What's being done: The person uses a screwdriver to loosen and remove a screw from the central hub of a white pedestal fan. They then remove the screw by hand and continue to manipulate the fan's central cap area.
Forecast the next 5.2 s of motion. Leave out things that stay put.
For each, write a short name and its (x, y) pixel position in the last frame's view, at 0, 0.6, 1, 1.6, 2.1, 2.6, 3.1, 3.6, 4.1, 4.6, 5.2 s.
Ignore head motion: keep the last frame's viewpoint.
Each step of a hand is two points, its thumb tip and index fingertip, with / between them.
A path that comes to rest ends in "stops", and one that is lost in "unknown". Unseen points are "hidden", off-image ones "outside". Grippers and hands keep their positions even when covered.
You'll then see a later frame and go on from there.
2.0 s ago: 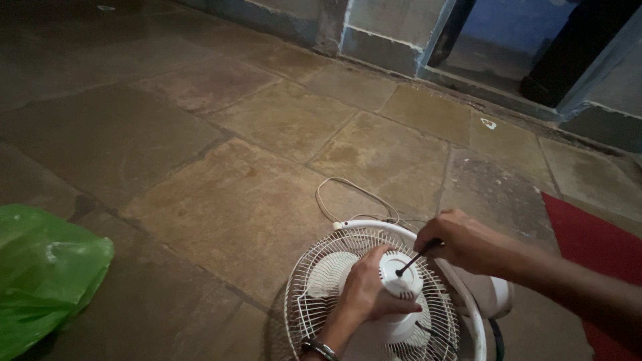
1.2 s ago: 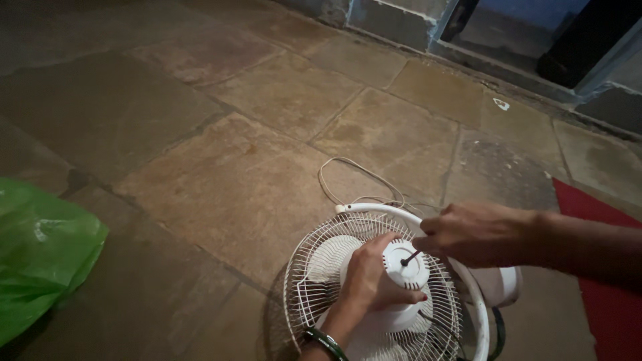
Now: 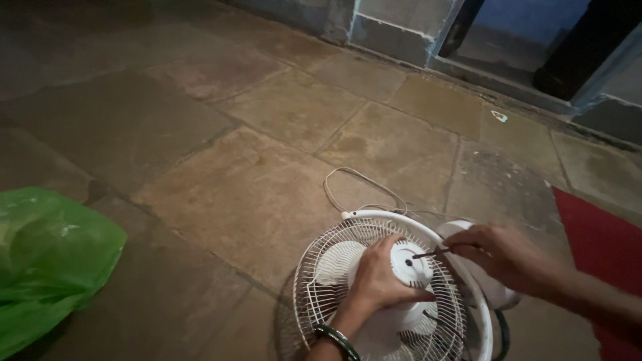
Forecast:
black-handled screwdriver: (442, 251) (434, 249) (431, 253) (431, 253) (429, 253) (421, 254) (424, 257) (462, 256) (437, 259) (425, 257) (452, 254)
left hand: (431, 297)/(399, 235) (428, 299)/(401, 238) (427, 300)/(402, 240) (428, 300)/(402, 240) (427, 302)/(400, 242) (427, 298)/(399, 240) (427, 299)/(395, 237) (428, 297)/(414, 258) (429, 304)/(398, 235) (423, 301)/(394, 240) (423, 297)/(395, 235)
right hand: (455, 252)/(442, 243) (443, 253)/(429, 246) (444, 255)/(431, 251) (445, 255)/(429, 247) (444, 258)/(432, 255) (443, 253)/(420, 245) (443, 259)/(428, 253) (473, 251)/(466, 259) (448, 264)/(438, 249) (460, 283)/(424, 253) (460, 249)/(453, 261)

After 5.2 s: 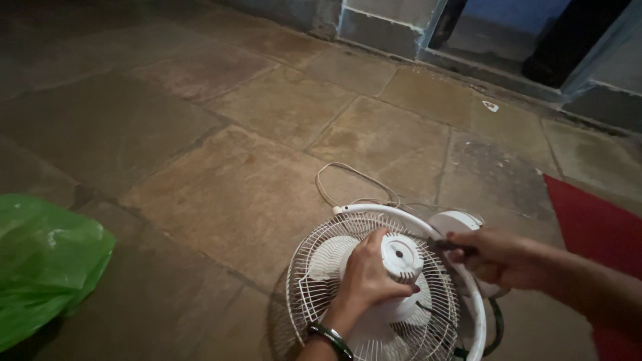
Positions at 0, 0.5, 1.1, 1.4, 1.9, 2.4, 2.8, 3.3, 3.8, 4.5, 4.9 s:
black-handled screwdriver: (442, 246) (430, 251) (423, 231) (419, 226) (412, 228) (416, 224) (412, 222) (412, 225) (416, 229) (418, 223) (412, 226)
left hand: (414, 289)/(386, 228) (416, 293)/(384, 227) (428, 270)/(410, 232) (406, 245)/(412, 240) (414, 241)/(408, 238) (417, 239)/(413, 226) (416, 236)/(409, 220) (415, 238)/(411, 225) (416, 238)/(408, 219) (414, 237)/(415, 224) (414, 238)/(411, 226)
right hand: (451, 240)/(444, 253) (431, 260)/(425, 247) (416, 232)/(429, 242) (425, 221)/(421, 201) (407, 229)/(422, 217) (408, 220)/(413, 203) (417, 219)/(412, 201) (417, 217)/(414, 198) (417, 215)/(421, 205) (418, 222)/(416, 198) (408, 222)/(419, 214)

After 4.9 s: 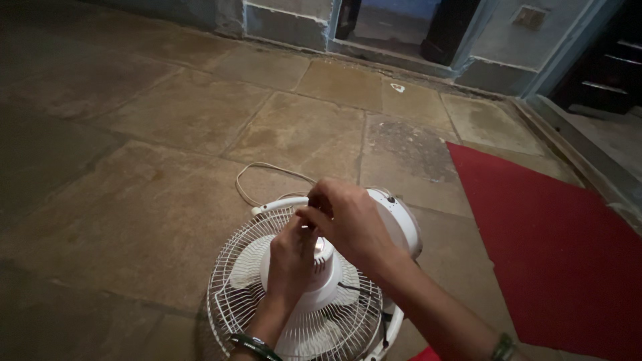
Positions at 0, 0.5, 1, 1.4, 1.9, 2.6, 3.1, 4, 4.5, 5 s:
right hand: (304, 212)/(314, 201) (315, 211)/(316, 198) (304, 215)/(311, 205) (311, 204)/(311, 191) (308, 208)/(314, 196) (304, 207)/(309, 189) (307, 210)/(309, 193) (317, 210)/(312, 174) (316, 210)/(319, 188) (319, 207)/(314, 188)

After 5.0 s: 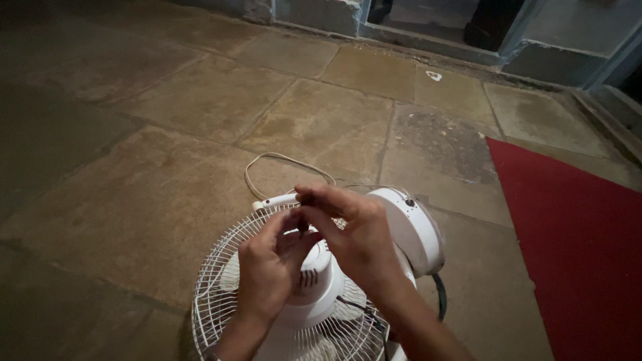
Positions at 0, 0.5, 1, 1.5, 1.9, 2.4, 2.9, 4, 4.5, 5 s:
left hand: (314, 233)/(305, 209) (307, 231)/(310, 212) (308, 230)/(310, 214) (311, 232)/(310, 217) (308, 227)/(308, 210) (306, 227)/(306, 208) (239, 210)/(248, 204) (310, 243)/(308, 231) (308, 242)/(308, 233) (309, 245)/(309, 237)
right hand: (307, 213)/(302, 189) (308, 212)/(293, 185) (305, 219)/(298, 187) (307, 213)/(311, 189) (313, 209)/(307, 183) (309, 213)/(303, 182) (314, 211)/(313, 181) (307, 212)/(310, 187) (312, 213)/(307, 186) (317, 210)/(307, 183)

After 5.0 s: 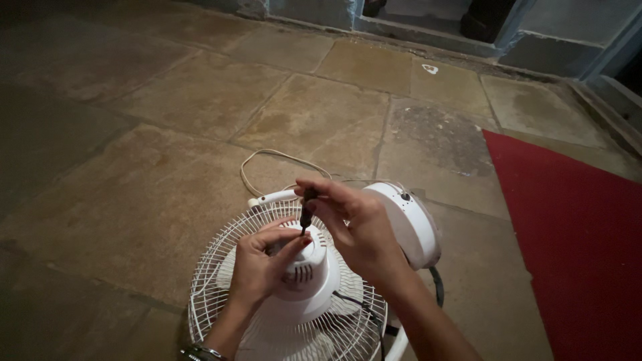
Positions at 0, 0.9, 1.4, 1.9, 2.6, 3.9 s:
right hand: (312, 206)/(301, 179) (309, 205)/(313, 184) (304, 212)/(306, 183) (308, 203)/(306, 176) (306, 205)/(311, 179) (307, 215)/(296, 182)

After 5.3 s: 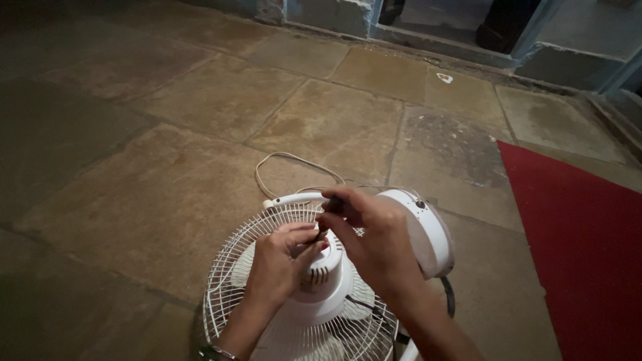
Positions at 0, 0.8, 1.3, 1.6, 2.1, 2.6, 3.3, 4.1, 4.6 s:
right hand: (324, 217)/(326, 192) (326, 213)/(335, 193) (327, 215)/(329, 188) (324, 216)/(325, 181) (320, 217)/(328, 193) (332, 212)/(332, 189) (330, 216)/(326, 191) (330, 213)/(339, 191) (332, 220)/(322, 194)

